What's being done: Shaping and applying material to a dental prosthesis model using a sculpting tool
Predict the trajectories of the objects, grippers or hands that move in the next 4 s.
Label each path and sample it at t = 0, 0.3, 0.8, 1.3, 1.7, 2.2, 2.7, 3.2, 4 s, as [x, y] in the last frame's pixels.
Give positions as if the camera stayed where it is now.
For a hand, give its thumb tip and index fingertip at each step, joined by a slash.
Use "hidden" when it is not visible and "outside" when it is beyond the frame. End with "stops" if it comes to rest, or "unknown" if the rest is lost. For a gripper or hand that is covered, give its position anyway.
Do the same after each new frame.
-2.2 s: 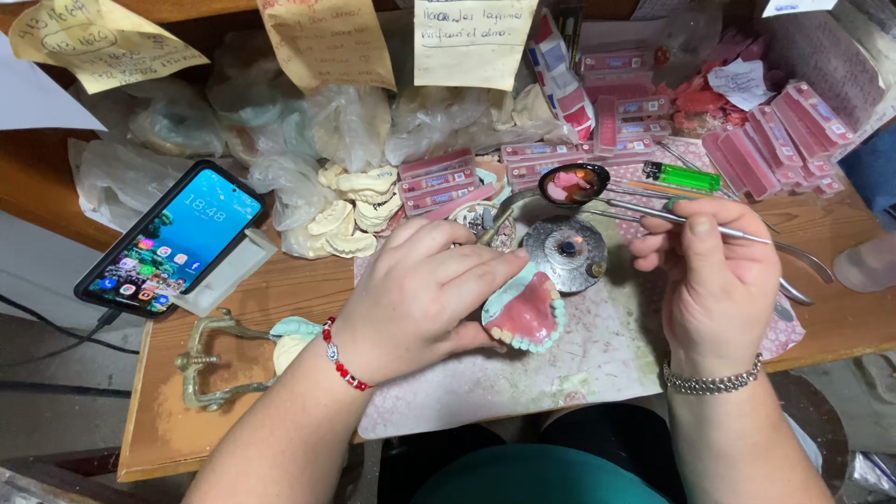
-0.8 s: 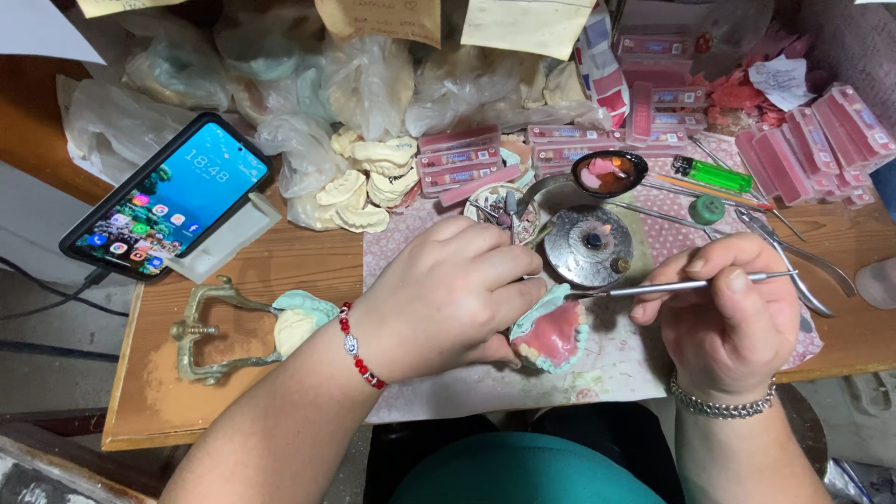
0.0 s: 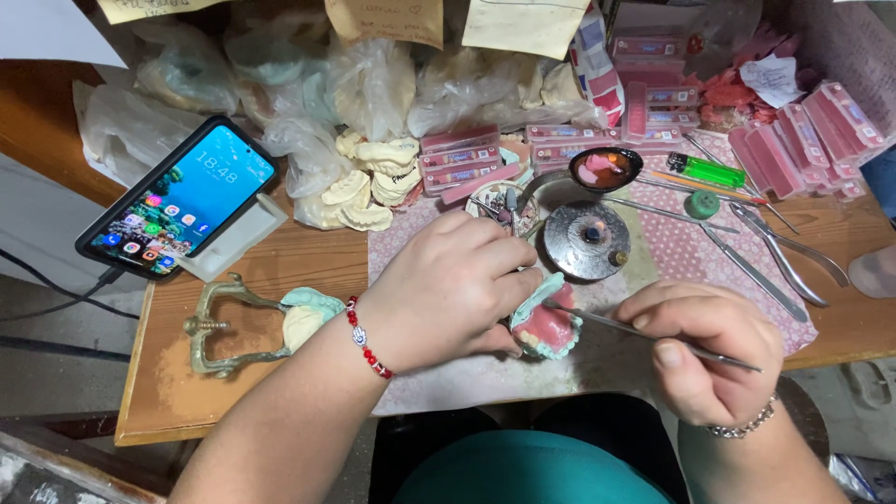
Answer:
pink wax denture model on brass articulator arm: [545, 321] [548, 316] [589, 311] [643, 316] [636, 343] [596, 263] [518, 280] [517, 289] [517, 293]
metal wax sculpting tool: [655, 337] [695, 328] [651, 280] [743, 269] [729, 279] [787, 262] [714, 203] [734, 215] [664, 356]
left hand: [521, 362]/[534, 276] [531, 356]/[536, 273] [579, 362]/[562, 270] [556, 411]/[596, 236] [569, 374]/[597, 272] [562, 351]/[521, 286] [537, 362]/[482, 342] [538, 364]/[515, 347] [544, 365]/[516, 346]
right hand: [662, 343]/[643, 326] [716, 339]/[696, 315] [549, 380]/[629, 319] [612, 371]/[711, 314] [620, 400]/[705, 329] [767, 262]/[734, 236] [732, 191]/[702, 187] [763, 203]/[723, 205] [692, 374]/[654, 356]

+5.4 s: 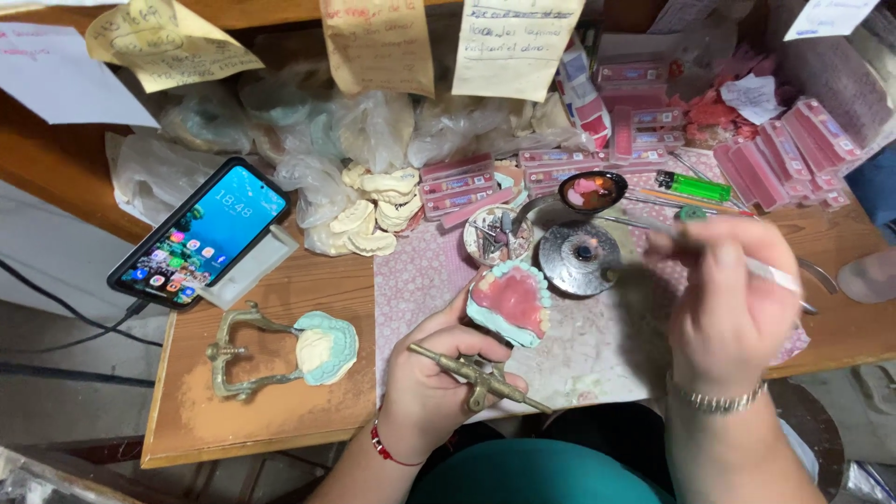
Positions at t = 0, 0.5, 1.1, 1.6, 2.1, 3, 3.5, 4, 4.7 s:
metal wax sculpting tool: [717, 256] [696, 221] [616, 354] [625, 375] [634, 378] [648, 368] [646, 367] [606, 337] [701, 242]
left hand: [523, 383]/[505, 357] [517, 390]/[498, 357] [510, 392]/[499, 368] [522, 375]/[498, 365] [511, 354]/[492, 365] [509, 353]/[486, 363] [510, 355]/[486, 364] [515, 362]/[489, 368] [513, 372]/[491, 336]
right hand: [714, 231]/[692, 234] [722, 209]/[694, 212] [637, 367]/[604, 349] [643, 393]/[609, 369] [649, 393]/[616, 372] [667, 375]/[635, 363] [668, 382]/[635, 365] [635, 347]/[598, 332] [713, 236]/[691, 227]

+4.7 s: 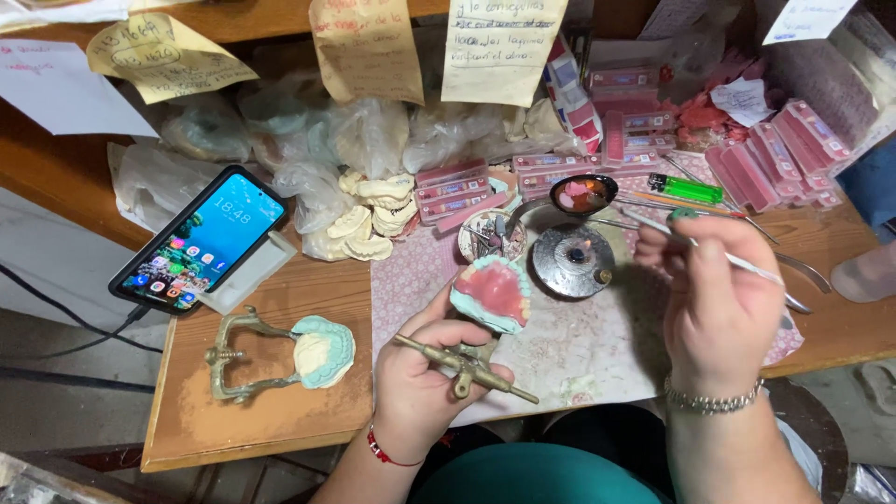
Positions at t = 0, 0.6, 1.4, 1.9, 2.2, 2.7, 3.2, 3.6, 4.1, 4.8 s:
pink wax denture model on brass articulator arm: [489, 301] [480, 301] [476, 296] [477, 298] [481, 295] [495, 316] [499, 310] [509, 318] stops
metal wax sculpting tool: [693, 244] [678, 276] [602, 385] [599, 379] [686, 308] [676, 222] [677, 226] [652, 329] [618, 365] [649, 364]
left hand: [509, 373]/[488, 338] [501, 379]/[478, 342] [489, 372]/[470, 331] [478, 363]/[463, 327] [489, 369]/[460, 323] [487, 359]/[461, 322] [486, 358]/[464, 321] [491, 354]/[475, 323] [484, 347]/[472, 324] [481, 342]/[468, 329]
right hand: [703, 237]/[683, 228] [710, 271]/[679, 265] [615, 409]/[588, 380] [612, 396]/[589, 375] [703, 330]/[686, 303] [687, 222]/[670, 212] [686, 219]/[669, 217] [679, 341]/[651, 325] [633, 381]/[612, 361] [670, 385]/[649, 361]

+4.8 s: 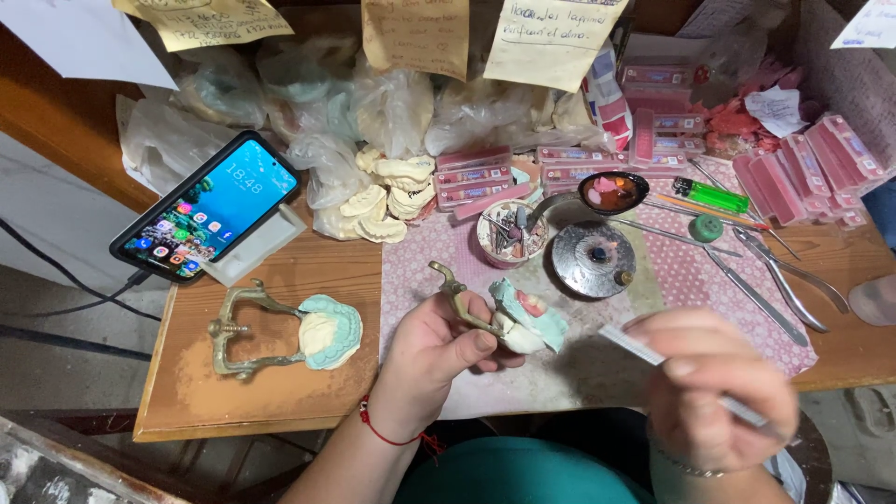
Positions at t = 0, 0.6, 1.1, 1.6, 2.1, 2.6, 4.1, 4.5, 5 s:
pink wax denture model on brass articulator arm: [521, 319] [509, 322] [513, 323] [510, 324] [512, 324] [519, 334] [514, 333] [521, 349] [527, 381]
metal wax sculpting tool: [679, 375] [712, 236] [660, 359] [647, 377] [670, 353] [686, 329] [655, 307] [587, 313] [617, 323]
left hand: [496, 338]/[482, 323] [472, 313]/[481, 318] [475, 314]/[485, 326] [475, 313]/[485, 325] [476, 312]/[487, 323] [481, 323]/[483, 324] [479, 325]/[481, 332] [486, 340]/[502, 332] [503, 354]/[522, 312]
right hand: [702, 399]/[678, 372] [724, 224]/[703, 223] [679, 378]/[654, 354] [659, 395]/[631, 372] [685, 368]/[662, 346] [701, 335]/[676, 326] [664, 358]/[635, 329] [513, 406]/[577, 339] [520, 427]/[601, 362]

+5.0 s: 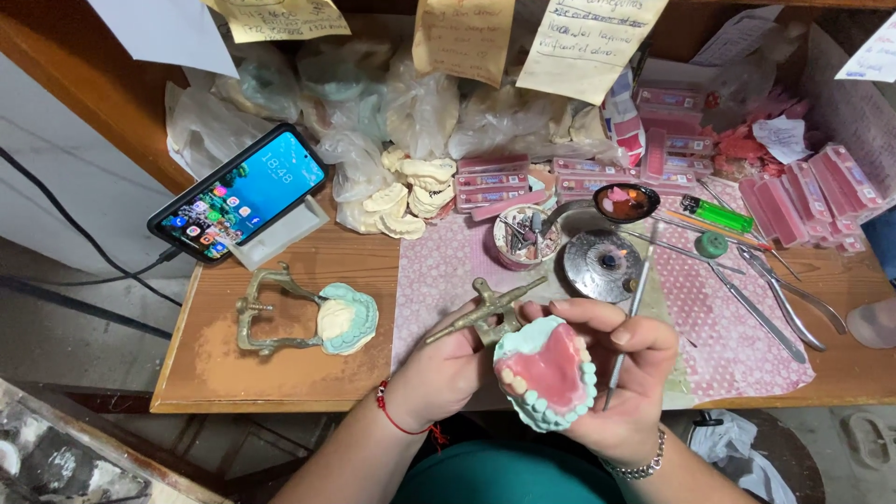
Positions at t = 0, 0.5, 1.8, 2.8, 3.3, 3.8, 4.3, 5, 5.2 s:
pink wax denture model on brass articulator arm: [542, 370] [570, 364] [534, 340] [529, 333] [529, 336] [527, 340] [526, 345] [531, 347] [534, 346]
metal wax sculpting tool: [631, 316] [678, 317] [709, 317] [703, 257] [690, 350] [689, 372] [700, 337] [705, 327] [735, 303]
left hand: [520, 343]/[538, 307] [496, 334]/[489, 282] [554, 363]/[521, 342] [550, 369]/[512, 337] [551, 376]/[520, 333] [554, 378]/[512, 337] [549, 383]/[512, 335] [550, 388]/[522, 341] [550, 390]/[524, 343]
right hand: [534, 411]/[614, 352] [549, 392]/[651, 358] [642, 343]/[678, 311] [724, 249]/[701, 248] [713, 350]/[673, 343] [698, 382]/[665, 363] [706, 336]/[679, 337] [718, 325]/[692, 328] [755, 304]/[705, 286]

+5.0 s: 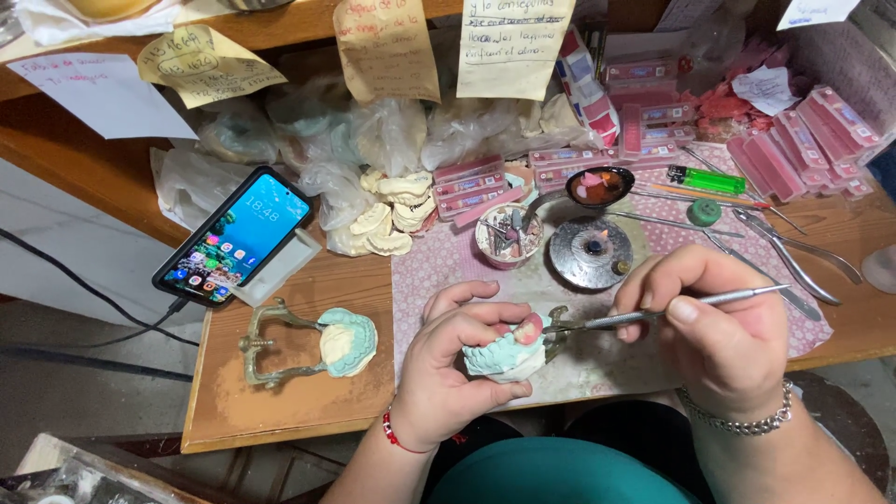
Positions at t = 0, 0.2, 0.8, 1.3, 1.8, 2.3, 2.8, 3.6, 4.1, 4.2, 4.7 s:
pink wax denture model on brass articulator arm: [507, 350] [509, 349] [510, 356] [556, 366] [517, 352] [502, 336] [506, 337] [501, 338] stops
metal wax sculpting tool: [666, 309] [697, 280] [638, 302] [644, 289] [722, 222] [688, 216] [658, 310] [638, 370] [604, 378] [603, 378] [581, 378]
left hand: [532, 387]/[496, 345] [530, 391]/[498, 347] [533, 368]/[503, 364] [552, 452]/[538, 312] [539, 395]/[513, 306] [519, 363]/[496, 296] [501, 360]/[503, 301] [509, 336]/[492, 303] [533, 368]/[484, 308] stops
right hand: [675, 306]/[657, 311] [713, 279]/[668, 265] [585, 321]/[622, 320] [591, 317]/[623, 315] [718, 212]/[684, 167] [690, 202]/[675, 205] [685, 311]/[660, 300] [649, 382]/[628, 367] [622, 395]/[580, 370] [625, 399]/[583, 371] [607, 408]/[566, 374]

